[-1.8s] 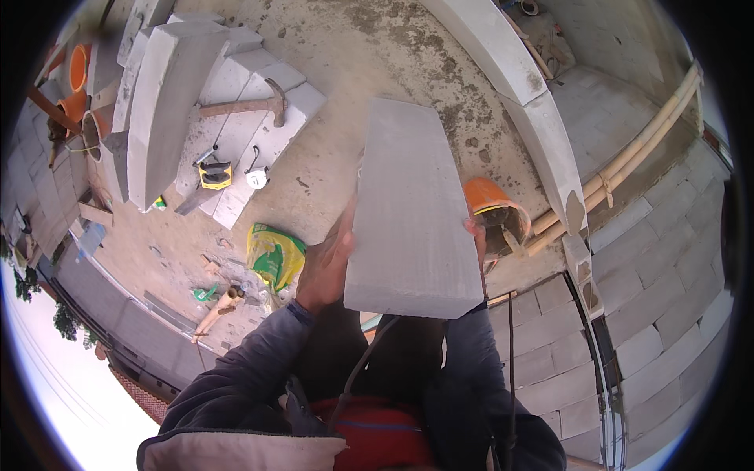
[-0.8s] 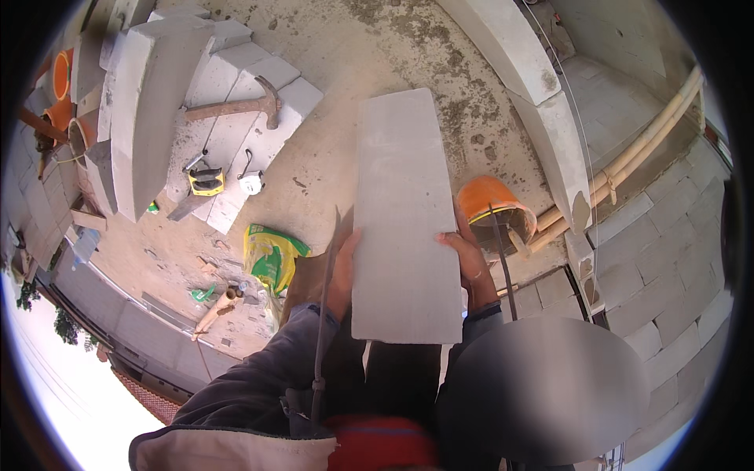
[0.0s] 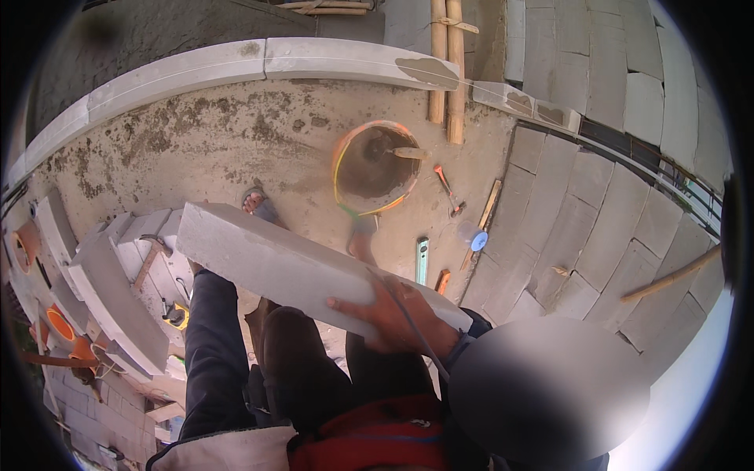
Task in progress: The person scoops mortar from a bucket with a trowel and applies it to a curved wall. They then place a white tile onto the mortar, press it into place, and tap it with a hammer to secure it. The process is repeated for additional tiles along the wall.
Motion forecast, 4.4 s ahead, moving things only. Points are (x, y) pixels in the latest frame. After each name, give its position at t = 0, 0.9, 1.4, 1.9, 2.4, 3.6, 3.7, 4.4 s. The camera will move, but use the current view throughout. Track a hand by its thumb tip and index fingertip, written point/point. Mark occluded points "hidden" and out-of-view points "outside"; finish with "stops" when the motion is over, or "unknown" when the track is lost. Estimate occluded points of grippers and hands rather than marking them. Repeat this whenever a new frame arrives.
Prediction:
white concrete block: (312, 271) (510, 294) (565, 210) (583, 100) (544, 89) (528, 96) stops
left hand: (182, 227)/(204, 204) (460, 288)/(486, 258) (525, 214)/(549, 178) (539, 109)/(563, 69) (509, 99)/(525, 63) (497, 104)/(510, 76) stops
right hand: (372, 328)/(331, 298) (525, 331)/(520, 306) (576, 244)/(576, 229) (597, 131)/(598, 116) (564, 120)/(559, 99) (548, 118)/(543, 105) stops

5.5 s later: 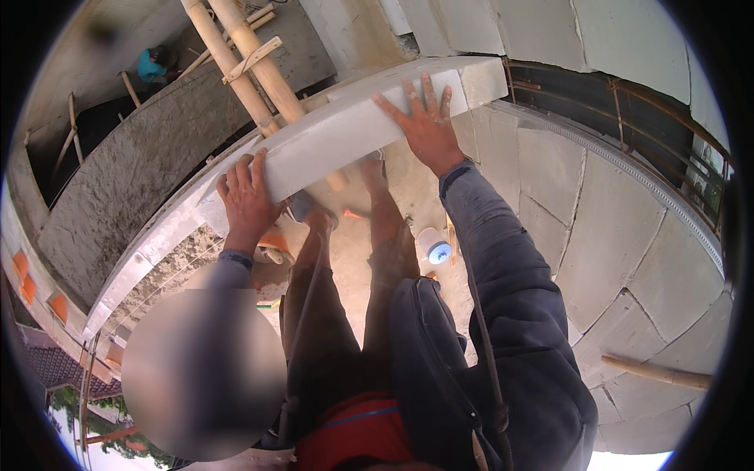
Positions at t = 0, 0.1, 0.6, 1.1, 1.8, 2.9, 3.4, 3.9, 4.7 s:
white concrete block: (332, 139) (331, 140) (341, 132) (318, 141) (350, 117) (328, 145) (280, 159) (279, 159) (274, 154)
small sledgehammer with orange and black handle: (356, 215) (356, 215) (356, 215) (376, 221) (402, 211) (470, 142) (263, 215) (212, 242) (175, 263)
left hand: (283, 199)/(262, 149) (281, 198)/(262, 147) (282, 196)/(265, 143) (304, 143)/(285, 104) (323, 146)/(307, 104) (339, 146)/(321, 115) (275, 179)/(266, 189) (293, 162)/(281, 175) (295, 158)/(285, 170)
right hand: (411, 116)/(374, 97) (414, 115)/(374, 94) (409, 152)/(409, 119) (363, 212)/(355, 219) (386, 217)/(386, 218) (474, 188)/(487, 165) (365, 182)/(336, 153) unknown

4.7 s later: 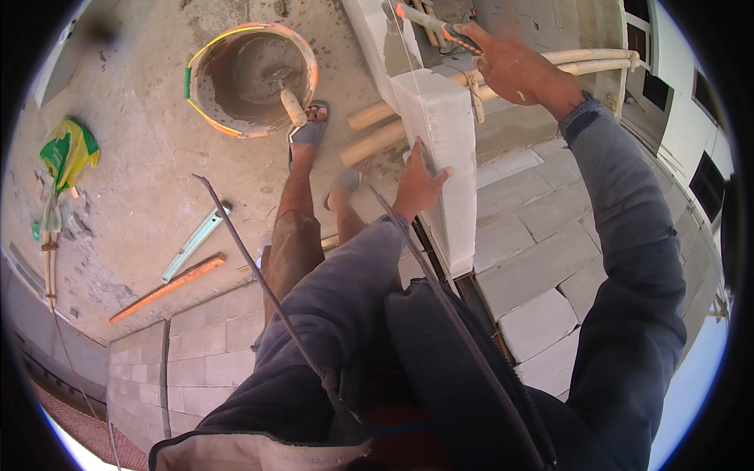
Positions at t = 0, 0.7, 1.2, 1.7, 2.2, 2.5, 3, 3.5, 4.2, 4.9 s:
white concrete block: (445, 144) (449, 149) (456, 177) (443, 179) (441, 176) (439, 172) (471, 229) (460, 212) (458, 220) (453, 207)
small sledgehammer with orange and black handle: (426, 21) hidden hidden (482, 274) (442, 280) (438, 270) (448, 287) (435, 284) (434, 281) (430, 266)
left hand: (449, 171)/(415, 139) (445, 169)/(411, 136) (447, 169)/(415, 139) (442, 172)/(414, 129) (443, 163)/(400, 114) (441, 155)/(401, 109) (454, 256)/(471, 246) (447, 254)/(477, 252) (448, 255)/(478, 253) (433, 207)/(471, 212)
right hand: (475, 51)/(462, 22) (497, 59)/(479, 37) (538, 145)/(539, 129) (459, 293)/(451, 294) (418, 291)/(409, 291) (419, 283)/(411, 281) (427, 292)/(425, 290) (424, 289)/(419, 287) (419, 287)/(415, 284) (411, 278)/(411, 278)

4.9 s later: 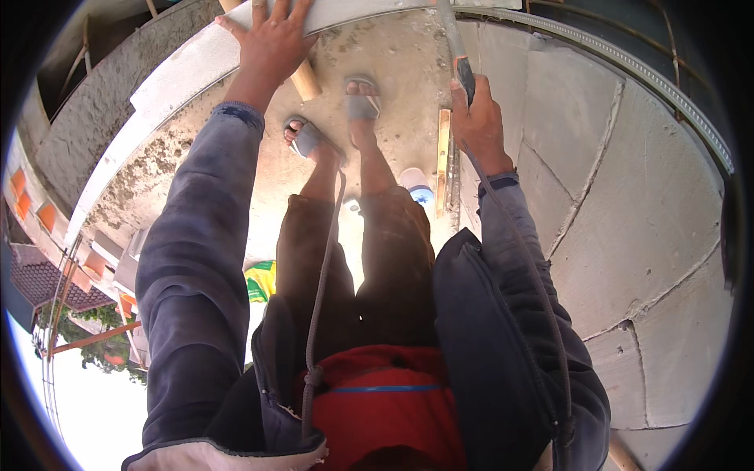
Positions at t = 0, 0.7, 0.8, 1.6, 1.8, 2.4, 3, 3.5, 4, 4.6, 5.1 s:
white concrete block: (300, 12) (293, 10) (294, 10) (292, 9) (294, 5) outside outside outside (376, 0) (318, 11) (304, 4)
small sledgehammer with orange and black handle: (455, 41) (447, 32) (441, 33) (510, 47) (493, 30) (502, 33) (495, 30) (506, 37) (505, 39) (511, 62) (465, 36)
left hand: (305, 38)/outside (309, 46)/outside (309, 43)/outside outside outside outside outside outside outside outside (323, 8)/outside
right hand: (452, 86)/(465, 81) (443, 81)/(454, 76) (444, 82)/(456, 77) (478, 87)/(488, 84) (470, 68)/(481, 67) (479, 70)/(489, 70) (473, 70)/(486, 70) (476, 70)/(487, 71) (472, 71)/(481, 71) (481, 107)/(482, 104) (461, 89)/(473, 82)

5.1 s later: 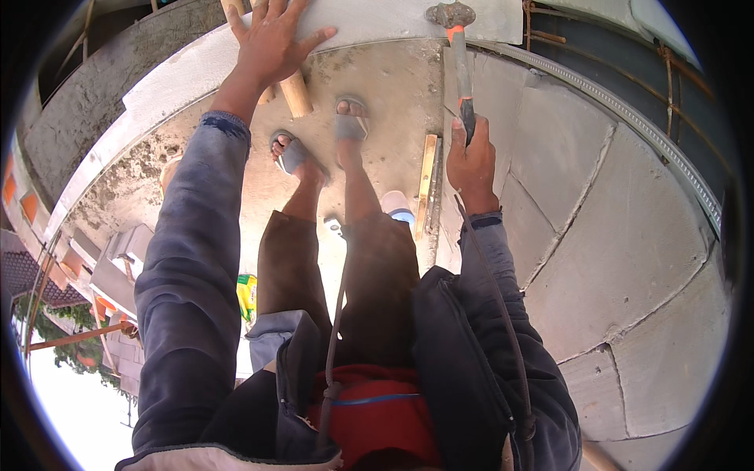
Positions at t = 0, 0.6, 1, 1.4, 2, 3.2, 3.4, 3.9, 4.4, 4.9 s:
white concrete block: (306, 26) (250, 46) (264, 34) (245, 42) (241, 42) (242, 53) (264, 43) (291, 36) stops
small sledgehammer with orange and black handle: (461, 71) (375, 62) (236, 64) (225, 73) (230, 82) (401, 56) (397, 53) (440, 60) (439, 72) (431, 74)
left hand: (324, 32)/outside (172, 81)/(143, 73) (145, 110)/(146, 111) (149, 108)/(152, 113) (151, 111)/(150, 115) (171, 92)/(147, 73) (258, 44)/(238, 6) (308, 29)/outside (307, 33)/(284, 2) (303, 33)/(283, 2)
right hand: (453, 123)/(464, 117) (389, 122)/(394, 102) (266, 106)/(278, 85) (260, 106)/(269, 84) (266, 112)/(277, 95) (393, 115)/(403, 97) (389, 111)/(397, 97) (439, 103)/(445, 100) (433, 107)/(435, 106) (428, 109)/(430, 107)

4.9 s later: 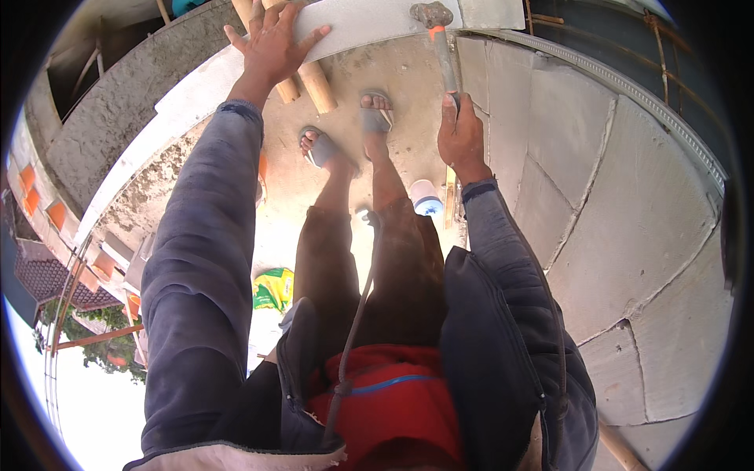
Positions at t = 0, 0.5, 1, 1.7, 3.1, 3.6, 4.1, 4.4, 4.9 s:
white concrete block: (312, 35) (310, 35) (313, 35) hidden (263, 48) (276, 47) stops
small sledgehammer with orange and black handle: (445, 65) (444, 56) (461, 92) (416, 92) (279, 62) (234, 89) (236, 89) (240, 91) (338, 113)
right hand: (445, 98)/(448, 96) (449, 91)/(452, 92) (457, 128)/(463, 127) (423, 133)/(423, 132) (299, 104)/(313, 101) (254, 114)/(272, 107) (250, 117)/(274, 112) (257, 116)/(276, 111) (354, 145)/(367, 133)

